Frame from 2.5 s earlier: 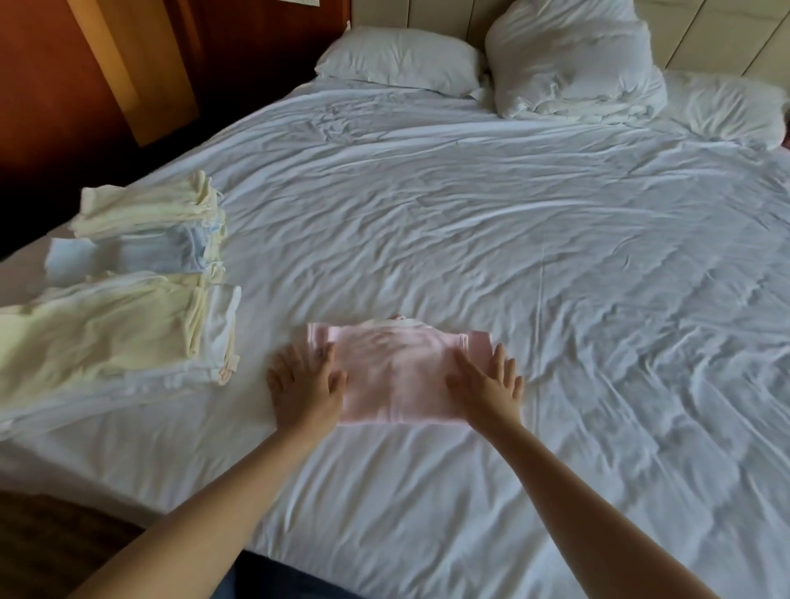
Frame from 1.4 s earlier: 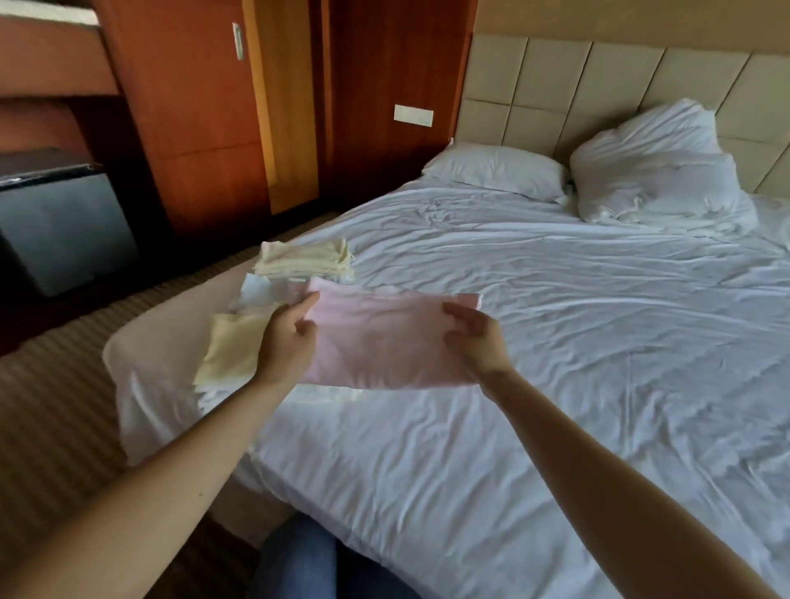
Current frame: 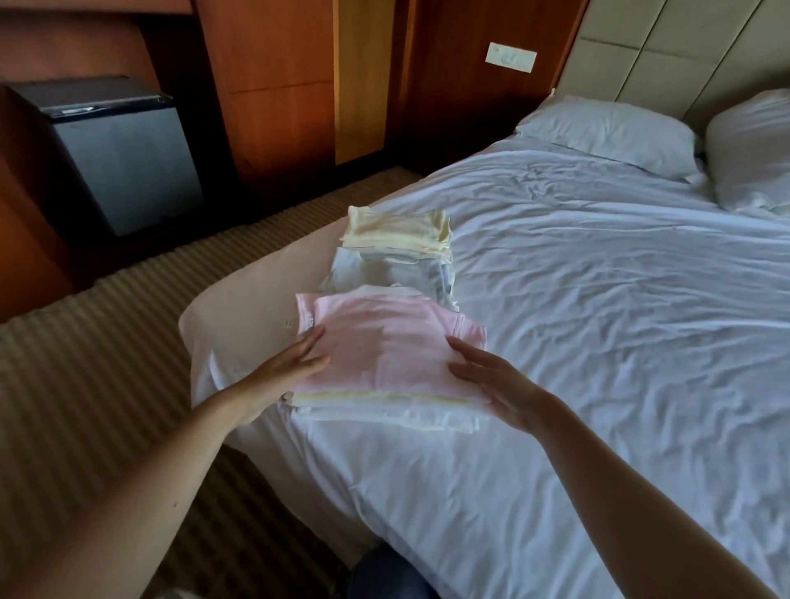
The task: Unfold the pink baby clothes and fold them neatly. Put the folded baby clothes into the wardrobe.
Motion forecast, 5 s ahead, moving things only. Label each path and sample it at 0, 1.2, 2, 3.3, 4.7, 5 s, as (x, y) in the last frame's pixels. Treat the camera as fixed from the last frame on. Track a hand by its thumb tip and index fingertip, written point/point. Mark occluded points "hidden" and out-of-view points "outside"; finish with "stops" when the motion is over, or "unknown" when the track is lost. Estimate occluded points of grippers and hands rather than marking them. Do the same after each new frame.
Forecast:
pink baby garment: (388, 346) (429, 217) outside outside outside outside
wide stack of yellow and white clothes: (385, 410) (397, 415) (369, 253) (67, 139) (282, 72) (311, 62)
left hand: (333, 352)/(329, 321) (345, 231)/(334, 185) outside outside outside outside
right hand: (448, 370)/(443, 342) (534, 253)/(507, 219) outside outside outside outside

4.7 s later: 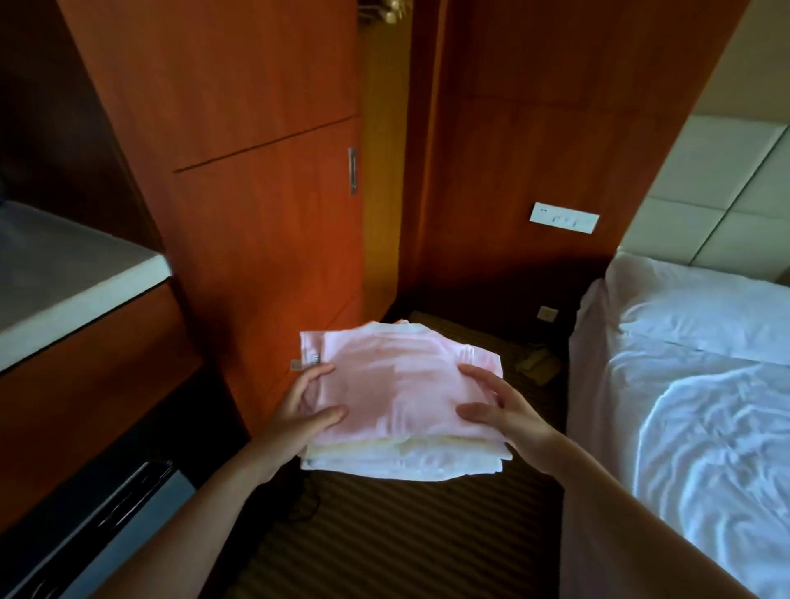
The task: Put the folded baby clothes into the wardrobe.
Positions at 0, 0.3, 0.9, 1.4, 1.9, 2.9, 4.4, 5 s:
pink baby garment: (397, 384) (414, 296) (452, 215) (441, 189) (406, 163) (345, 243) (336, 280) (335, 280)
wide stack of yellow and white clothes: (402, 458) (415, 359) (456, 260) (449, 224) (415, 192) (355, 260) (340, 296) (341, 295)
left hand: (349, 411)/(338, 367) (373, 324)/(368, 292) (423, 237)/(410, 220) (420, 217)/(411, 203) (392, 187)/(381, 178) (340, 264)/(329, 257) (331, 294)/(319, 291) (333, 294)/(321, 288)
right hand: (456, 413)/(455, 370) (460, 320)/(461, 299) (481, 230)/(478, 218) (465, 200)/(458, 192) (424, 173)/(417, 164) (356, 245)/(345, 240) (346, 286)/(336, 282) (349, 287)/(337, 281)

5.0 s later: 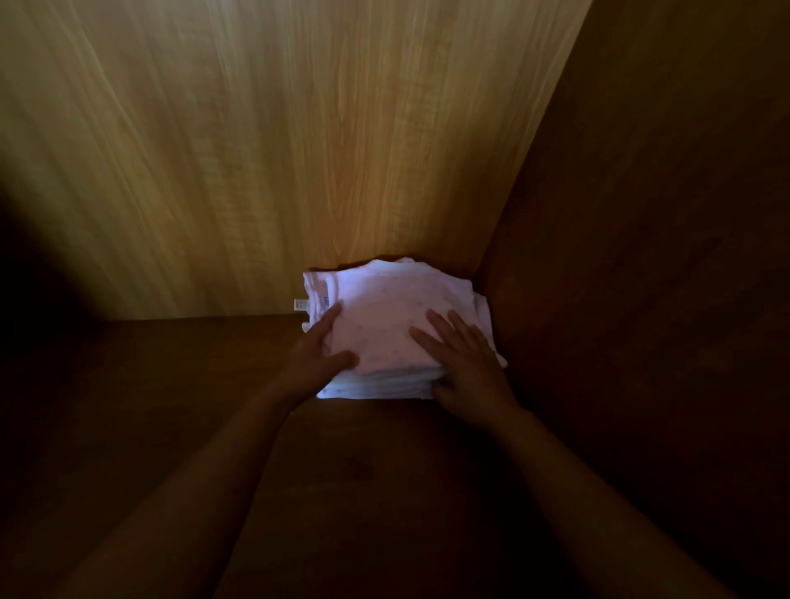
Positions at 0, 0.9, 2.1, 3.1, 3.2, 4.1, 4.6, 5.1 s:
wide stack of yellow and white clothes: (380, 385) (398, 385) stops
left hand: (355, 358)/(343, 302) (367, 388)/(306, 260) unknown
right hand: (438, 381)/(413, 326) (465, 375)/(453, 267) unknown

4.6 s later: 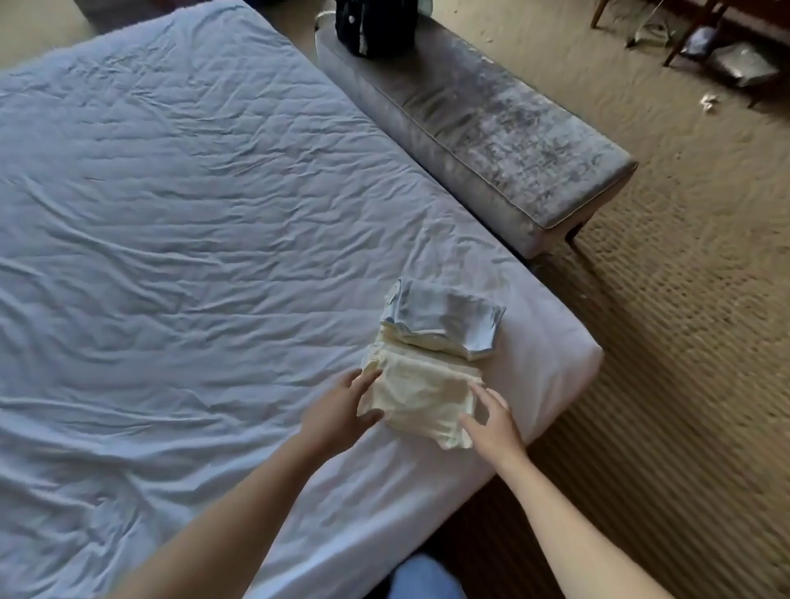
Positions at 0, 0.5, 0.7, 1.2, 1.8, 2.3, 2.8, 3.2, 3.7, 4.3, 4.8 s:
small cream-topped clothes stack: (421, 394) (421, 392) (422, 392) (423, 384) (427, 415) outside outside hidden hidden hidden hidden
left hand: (383, 408)/(379, 362) (387, 386)/(376, 346) (389, 385)/(379, 348) (392, 373)/(382, 340) (375, 385)/(386, 348) outside/(482, 563) outside unknown
right hand: (461, 419)/(468, 386) (454, 407)/(457, 386) (452, 404)/(454, 384) (454, 387)/(456, 373) (471, 437)/(478, 408) outside outside unknown

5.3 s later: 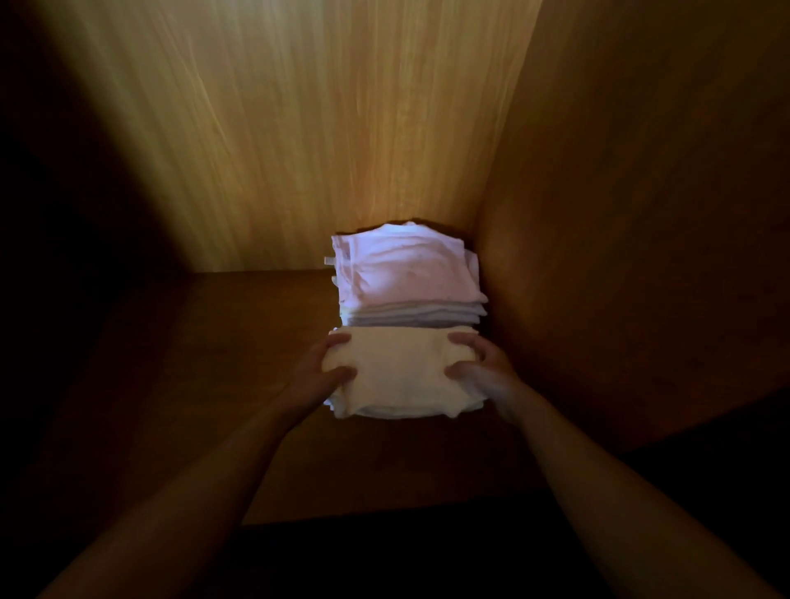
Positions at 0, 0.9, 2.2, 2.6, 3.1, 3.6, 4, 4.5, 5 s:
left hand: (350, 373)/(349, 340) (378, 360)/(368, 331) unknown
right hand: (445, 374)/(445, 340) (454, 356)/(456, 326) unknown

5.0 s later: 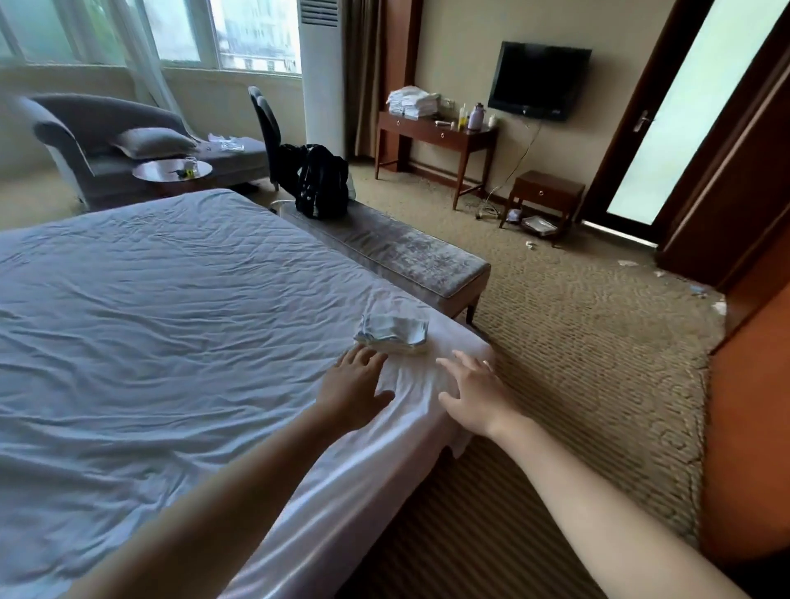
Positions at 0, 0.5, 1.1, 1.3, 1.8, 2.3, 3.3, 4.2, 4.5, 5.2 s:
small blue-topped clothes stack: (393, 330) (393, 330) (393, 330) (393, 330) (392, 329) (393, 324) (405, 307) (583, 521) outside hidden
left hand: (395, 388)/(386, 348) (381, 304)/(376, 280) (386, 301)/(376, 292) (381, 314)/(373, 305) (368, 335)/(368, 318) (375, 323)/(374, 313) (381, 296)/(380, 297) (538, 476)/(570, 445) outside unknown
right hand: (441, 392)/(437, 357) (422, 308)/(421, 291) (424, 308)/(421, 302) (419, 319)/(417, 314) (411, 333)/(411, 317) (412, 323)/(412, 318) (429, 310)/(431, 297) outside/(676, 572) outside unknown

